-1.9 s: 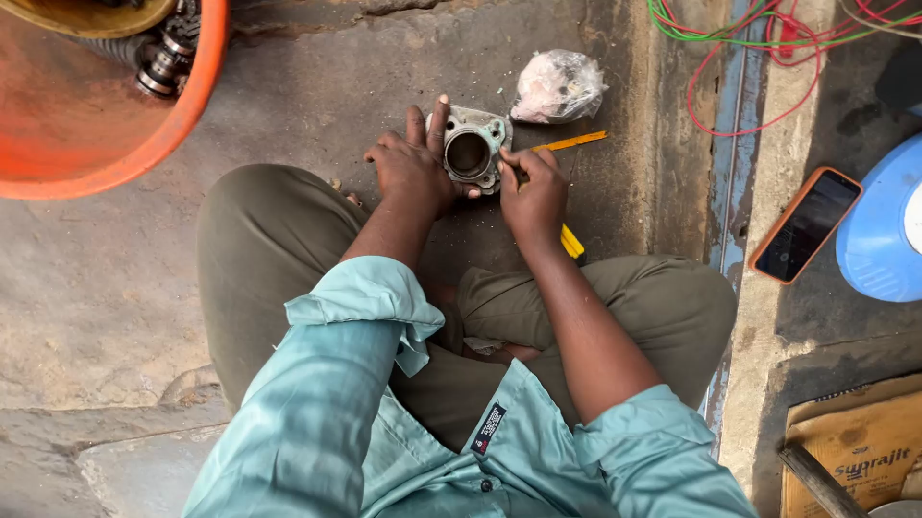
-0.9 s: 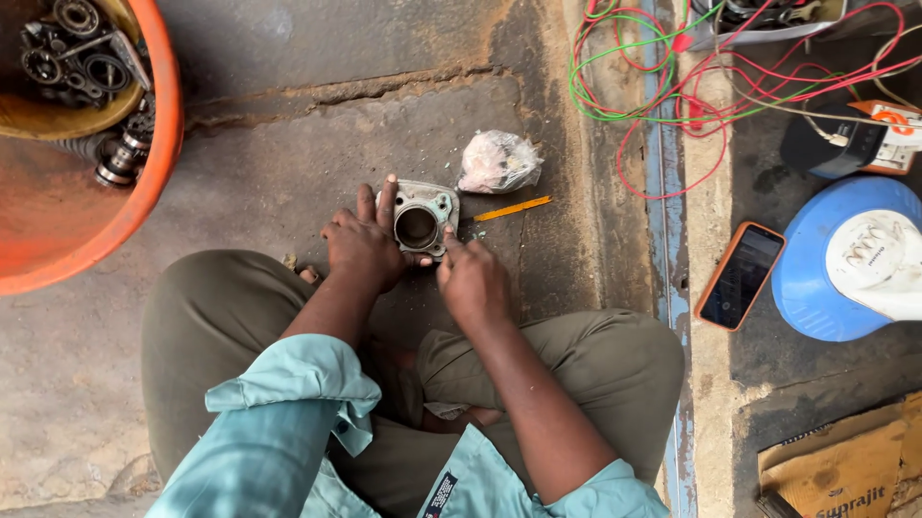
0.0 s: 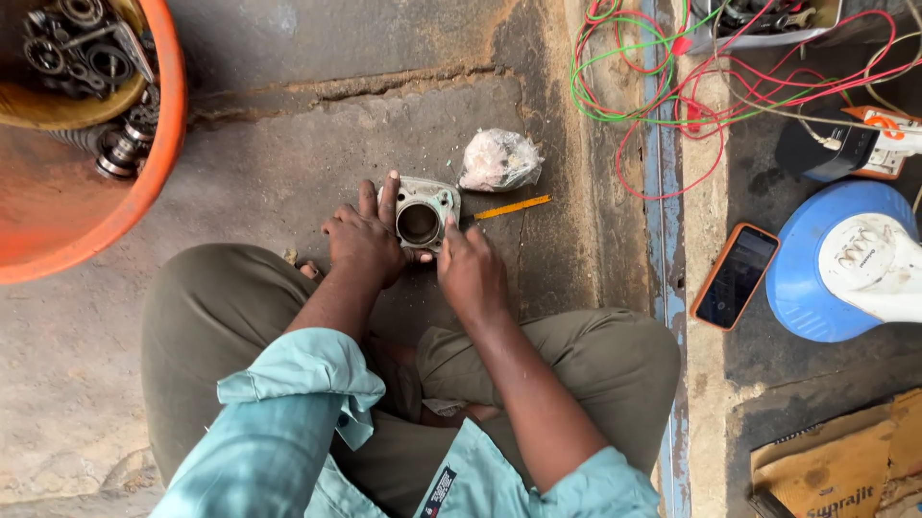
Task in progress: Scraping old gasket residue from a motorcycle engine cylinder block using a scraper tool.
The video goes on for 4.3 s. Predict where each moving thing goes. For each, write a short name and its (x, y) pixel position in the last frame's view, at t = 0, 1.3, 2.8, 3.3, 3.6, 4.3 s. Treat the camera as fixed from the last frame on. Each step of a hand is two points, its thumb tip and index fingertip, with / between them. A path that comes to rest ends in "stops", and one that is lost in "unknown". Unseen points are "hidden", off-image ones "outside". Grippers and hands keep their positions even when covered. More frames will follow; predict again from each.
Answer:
metal engine cylinder block: (422, 217) (423, 215) (435, 204) stops
yellow utility knife scraper: (464, 256) (465, 240) (489, 239) (493, 240) (484, 253) (506, 238)
left hand: (429, 258)/(387, 174) (430, 252)/(387, 174) (449, 232)/(392, 159) (426, 229)/(400, 150) (407, 230)/(430, 149) (431, 254)/(397, 161)
right hand: (445, 241)/(449, 227) (449, 225)/(451, 203) (483, 192)/(484, 188) (477, 195)/(478, 185) (473, 215)/(465, 181) (471, 208)/(472, 183)

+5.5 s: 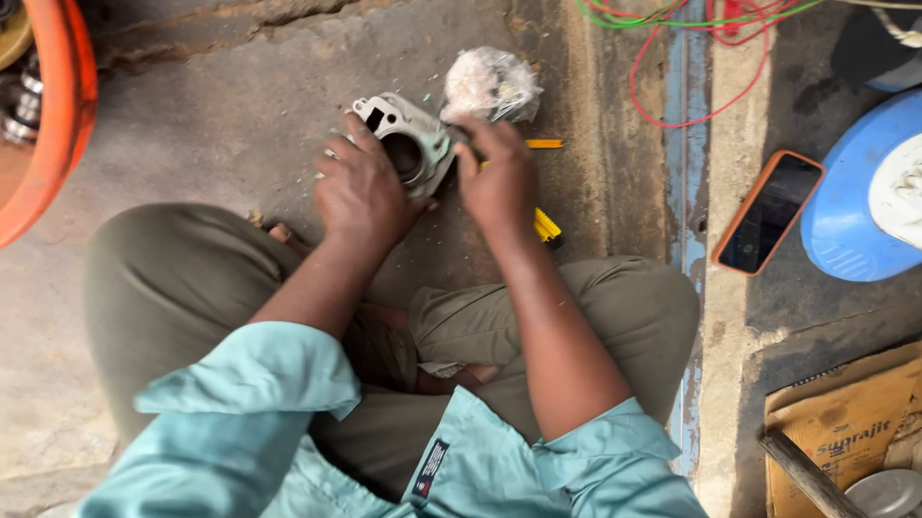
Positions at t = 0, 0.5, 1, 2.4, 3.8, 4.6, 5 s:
metal engine cylinder block: (406, 147) (423, 157) (420, 158) (407, 167) stops
yellow utility knife scraper: (504, 184) (488, 180) (500, 186) (476, 214) (478, 215) (474, 232) (487, 211)
left hand: (433, 208)/(337, 111) (421, 129)/(376, 96) (390, 123)/(356, 125) (371, 116)/(359, 119) (370, 128)/(364, 120) stops
right hand: (459, 146)/(462, 118) (460, 156)/(457, 131) (454, 156)/(450, 137) (438, 181)/(437, 159) (451, 174)/(455, 163) (428, 196)/(432, 190) (444, 160)/(455, 177)

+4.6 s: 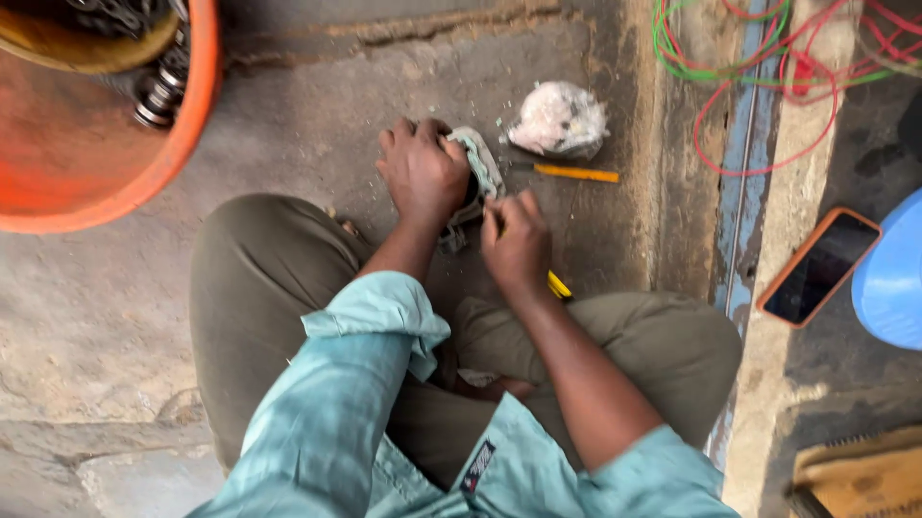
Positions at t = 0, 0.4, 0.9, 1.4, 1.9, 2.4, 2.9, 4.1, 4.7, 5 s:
yellow utility knife scraper: (527, 252) (543, 234) (528, 249) (524, 251) (529, 229) (525, 231) (534, 246) (506, 250) (509, 275) (510, 275)
left hand: (447, 143)/(442, 135) (443, 147)/(442, 137) (442, 148)/(439, 138) (446, 146)/(442, 136) (432, 141)/(423, 136) stops
right hand: (489, 212)/(494, 208) (511, 181)/(518, 198) (497, 197)/(503, 204) (489, 205)/(496, 200) (503, 191)/(510, 181) (503, 206)/(506, 200) (495, 203)/(497, 207) (474, 246)/(479, 224) (473, 244)/(474, 230) (473, 244)/(474, 232)

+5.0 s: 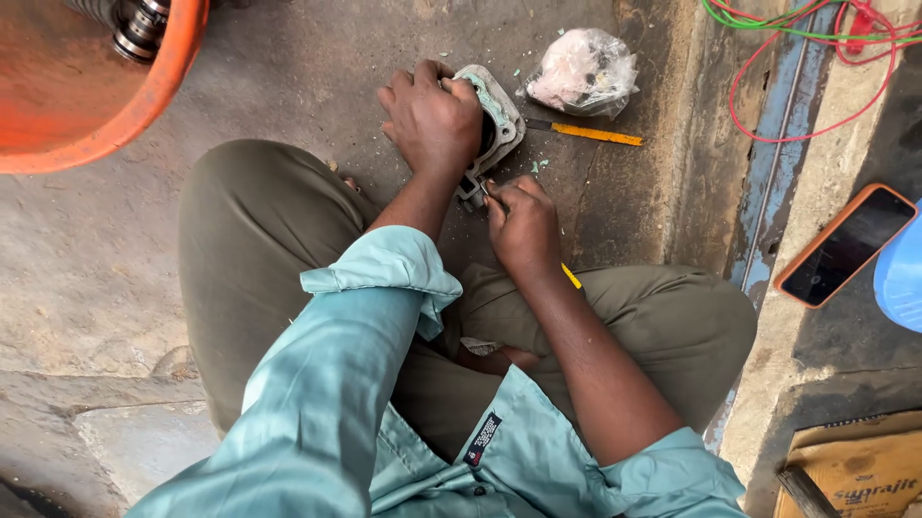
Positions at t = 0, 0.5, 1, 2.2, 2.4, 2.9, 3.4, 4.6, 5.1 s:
metal engine cylinder block: (488, 127) (487, 128) (491, 128) (489, 129) (488, 128) (487, 129) (486, 127) (484, 146) (488, 145)
yellow utility knife scraper: (529, 236) (507, 242) (505, 238) (509, 242) (518, 236) (526, 205) (544, 191) (556, 203) (569, 171)
left hand: (450, 85)/(443, 77) (448, 85)/(441, 78) (452, 87)/(441, 76) (450, 88)/(441, 79) (453, 87)/(440, 78) (452, 87)/(441, 76) (449, 84)/(440, 74) (482, 89)/(473, 82) (476, 92)/(438, 90)
right hand: (490, 201)/(492, 189) (489, 221)/(489, 189) (489, 218)/(489, 186) (489, 218)/(488, 188) (498, 212)/(498, 178) (517, 168)/(529, 120) (508, 160)/(509, 133) (537, 155)/(546, 142) (531, 143)/(535, 116)

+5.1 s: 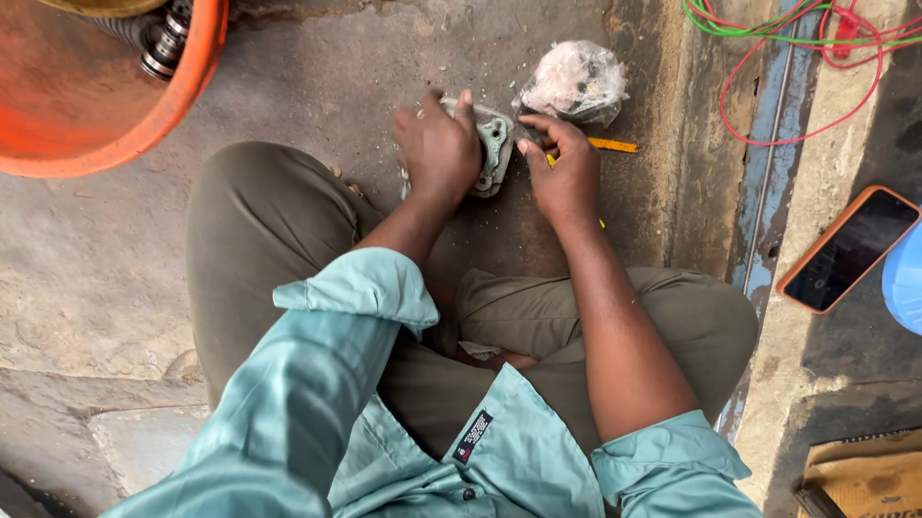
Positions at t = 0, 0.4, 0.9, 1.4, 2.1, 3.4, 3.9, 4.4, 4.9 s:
yellow utility knife scraper: (559, 171) (558, 181) (541, 195) (543, 193) (539, 201) (537, 205) (531, 213) stops
left hand: (468, 96)/(433, 96) (470, 90)/(452, 93) (462, 101)/(457, 84) stops
right hand: (521, 145)/(524, 119) (514, 150)/(516, 118) (507, 161)/(509, 143) (510, 156)/(511, 139) (509, 164)/(516, 158) (503, 167)/(507, 161) (498, 178)/(502, 169) stops

